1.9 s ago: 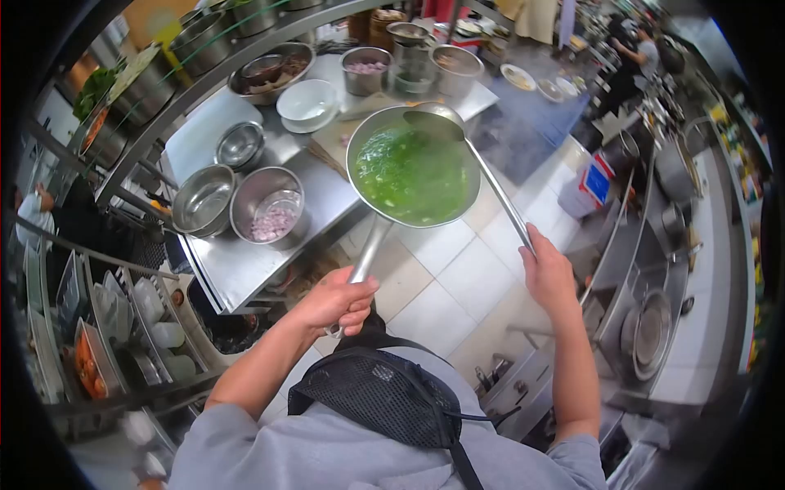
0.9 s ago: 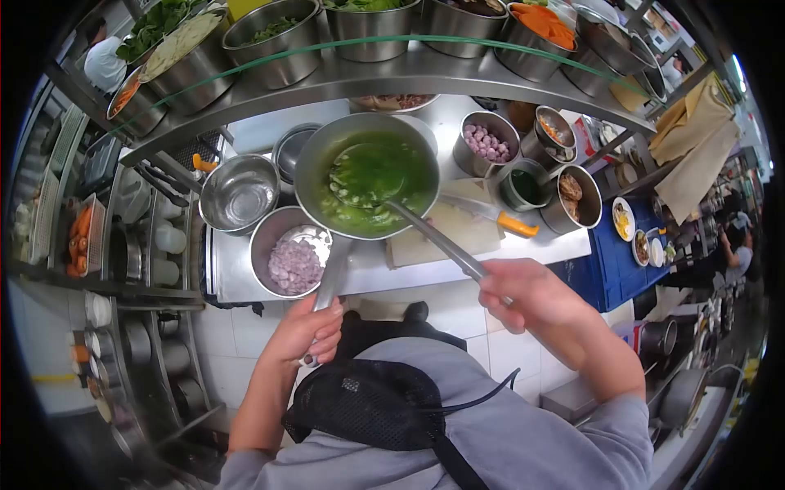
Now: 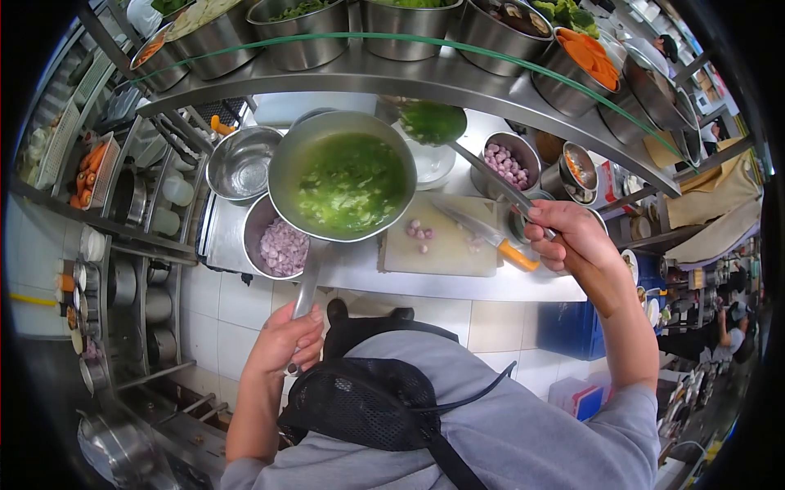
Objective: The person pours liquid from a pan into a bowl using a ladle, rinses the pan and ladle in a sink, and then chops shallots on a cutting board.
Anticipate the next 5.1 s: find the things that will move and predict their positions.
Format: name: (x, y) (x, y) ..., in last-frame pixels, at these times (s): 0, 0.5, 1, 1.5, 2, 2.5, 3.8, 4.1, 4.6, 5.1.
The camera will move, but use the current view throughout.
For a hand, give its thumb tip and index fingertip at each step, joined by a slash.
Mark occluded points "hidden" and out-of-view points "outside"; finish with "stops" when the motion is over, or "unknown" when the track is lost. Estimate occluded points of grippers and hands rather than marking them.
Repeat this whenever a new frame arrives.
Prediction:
metal pan with long handle: (341, 178) (316, 164) (314, 155) (349, 143) (369, 139) (348, 138) (355, 130) (378, 131) (399, 130) (407, 125)
steel ladle with wooden grip: (476, 164) (466, 181) (463, 176) (444, 151) (428, 201) (428, 178) (485, 160) (479, 164) (467, 168) (472, 168)
left hand: (320, 312)/(317, 316) (296, 298)/(295, 304) (297, 284)/(294, 290) (331, 256)/(326, 260) (375, 243)/(368, 247) (350, 248)/(346, 252) (346, 231)/(339, 235) (358, 225)/(350, 231) (361, 221)/(355, 220) (359, 212)/(347, 212)
right hand: (534, 211)/(537, 223) (495, 236)/(493, 241) (496, 260)/(500, 229) (491, 219)/(489, 184) (486, 257)/(478, 262) (496, 226)/(491, 236) (509, 240)/(509, 213) (510, 242)/(514, 202) (520, 241)/(514, 211) (532, 239)/(521, 211)

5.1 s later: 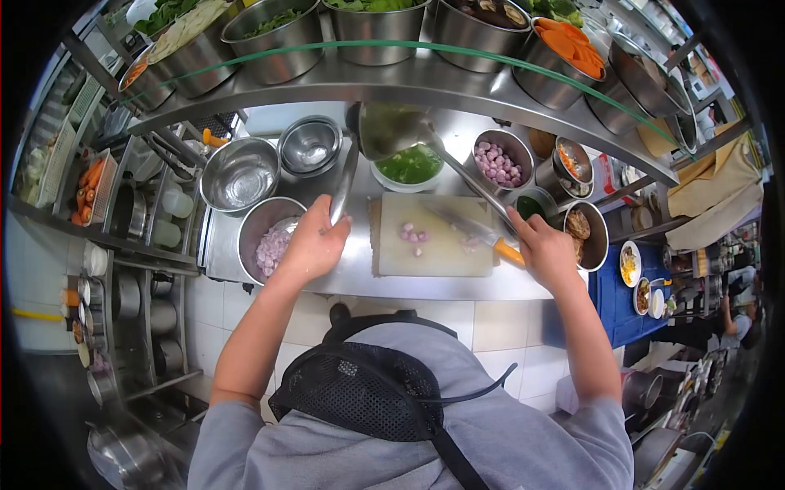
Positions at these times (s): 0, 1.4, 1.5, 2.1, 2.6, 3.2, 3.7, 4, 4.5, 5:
metal pan with long handle: (390, 130) (426, 190) (455, 231) (552, 440) outside outside outside outside stops
steel ladle with wooden grip: (459, 169) (408, 299) (416, 329) (504, 487) outside outside outside outside outside outside
left hand: (346, 220)/(335, 220) (306, 298)/(302, 293) (318, 321)/(315, 314) (486, 462)/(481, 456) outside outside outside outside outside outside
right hand: (524, 237)/(511, 210) (408, 384)/(410, 350) (406, 411)/(412, 379) outside outside outside outside outside outside outside

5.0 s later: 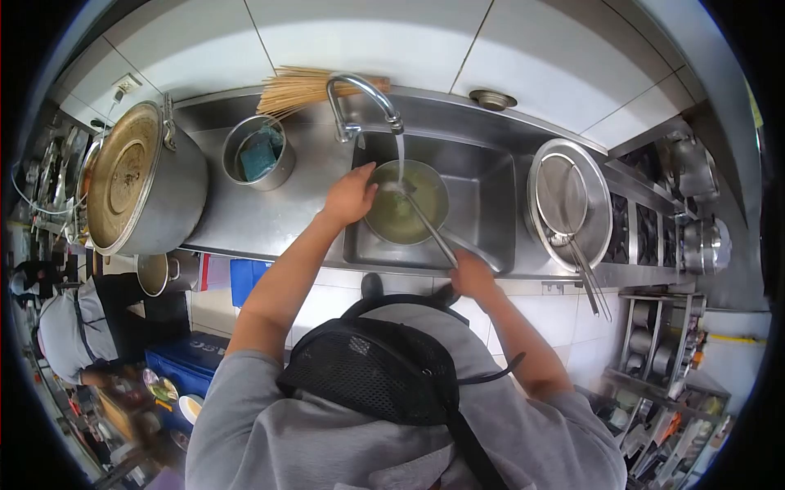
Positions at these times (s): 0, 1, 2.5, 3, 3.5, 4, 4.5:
steel ladle with wooden grip: (421, 217) (452, 217) (445, 243) (456, 223) (444, 232) (457, 232) (449, 248)
left hand: (373, 187)/(372, 162) (433, 168)/(405, 142) (411, 168)/(420, 165) (406, 164)/(402, 146) (419, 202)/(410, 193) (415, 187)/(416, 172) (407, 161)/(402, 159)
right hand: (452, 271)/(457, 256) (493, 285)/(495, 260) (470, 291)/(470, 290) (480, 277)/(479, 274) (462, 273)/(460, 280) (474, 281)/(467, 283) (474, 296)/(469, 299)

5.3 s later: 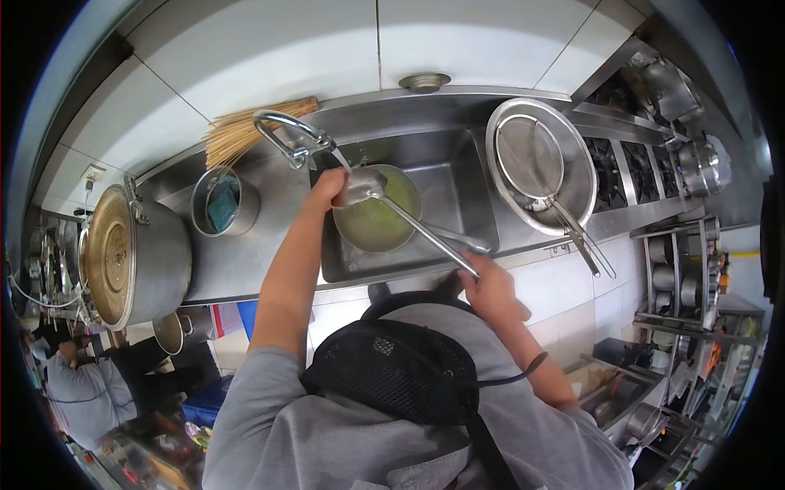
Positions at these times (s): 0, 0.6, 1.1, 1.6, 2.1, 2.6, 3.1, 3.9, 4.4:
steel ladle with wooden grip: (415, 224) (409, 225) (423, 212) (420, 216) (421, 221) (463, 184) (545, 202) (551, 212) (551, 212)
chrome faucet handle: (302, 157) (302, 157) (302, 157) (302, 157) (298, 157) (318, 147) stops
left hand: (349, 168)/(354, 178) (356, 170)/(347, 162) (364, 188)/(362, 190) (356, 167)/(353, 178) (316, 159)/(322, 163) (297, 131)/(310, 133) (327, 221)/(326, 218) (385, 356)/(378, 347) (428, 415)/(412, 415)
right hand: (465, 273)/(466, 254) (460, 269)/(459, 251) (458, 263)/(460, 240) (449, 256)/(451, 238) (444, 251)/(448, 237) (500, 264)/(508, 248) (544, 249)/(542, 247) (613, 196)/(609, 174) (647, 131)/(637, 116)

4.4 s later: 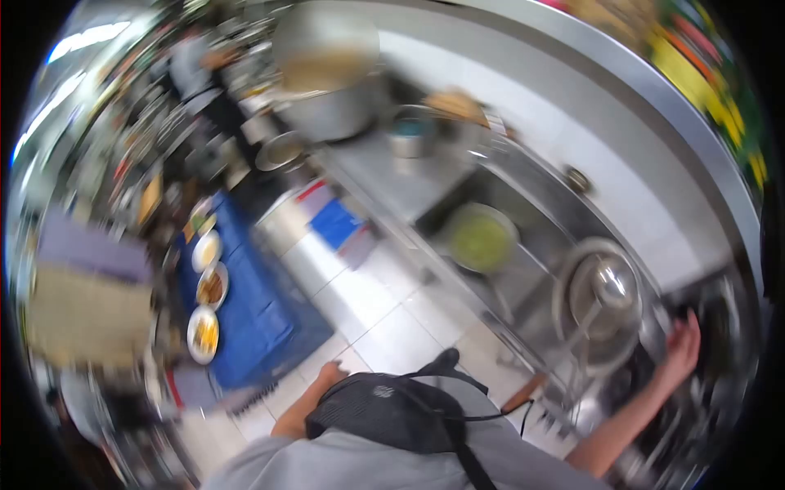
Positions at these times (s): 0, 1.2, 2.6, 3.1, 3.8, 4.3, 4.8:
left hand: (335, 385)/(326, 373) outside outside outside outside outside outside

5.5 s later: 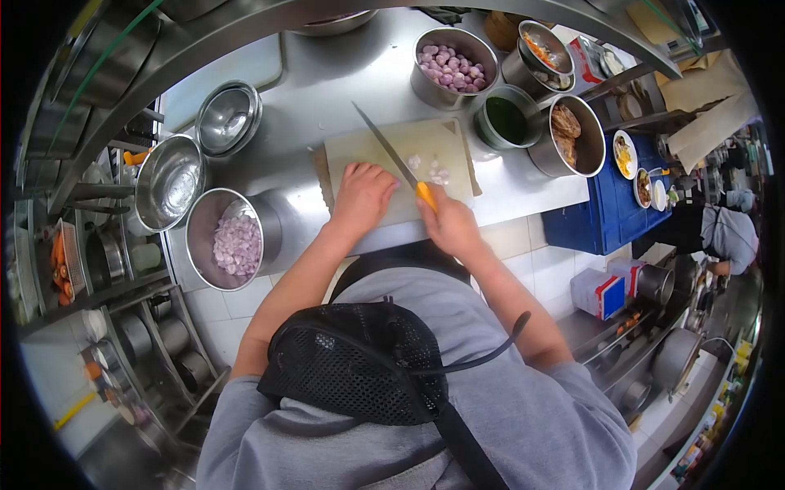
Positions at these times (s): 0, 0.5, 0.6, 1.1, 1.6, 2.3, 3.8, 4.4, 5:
knife with orange handle: (402, 168) (389, 165) (388, 160) (383, 162) stops
small bunch of shallot pieces: (394, 184) (393, 183) (395, 183) (398, 182) (401, 176) stops

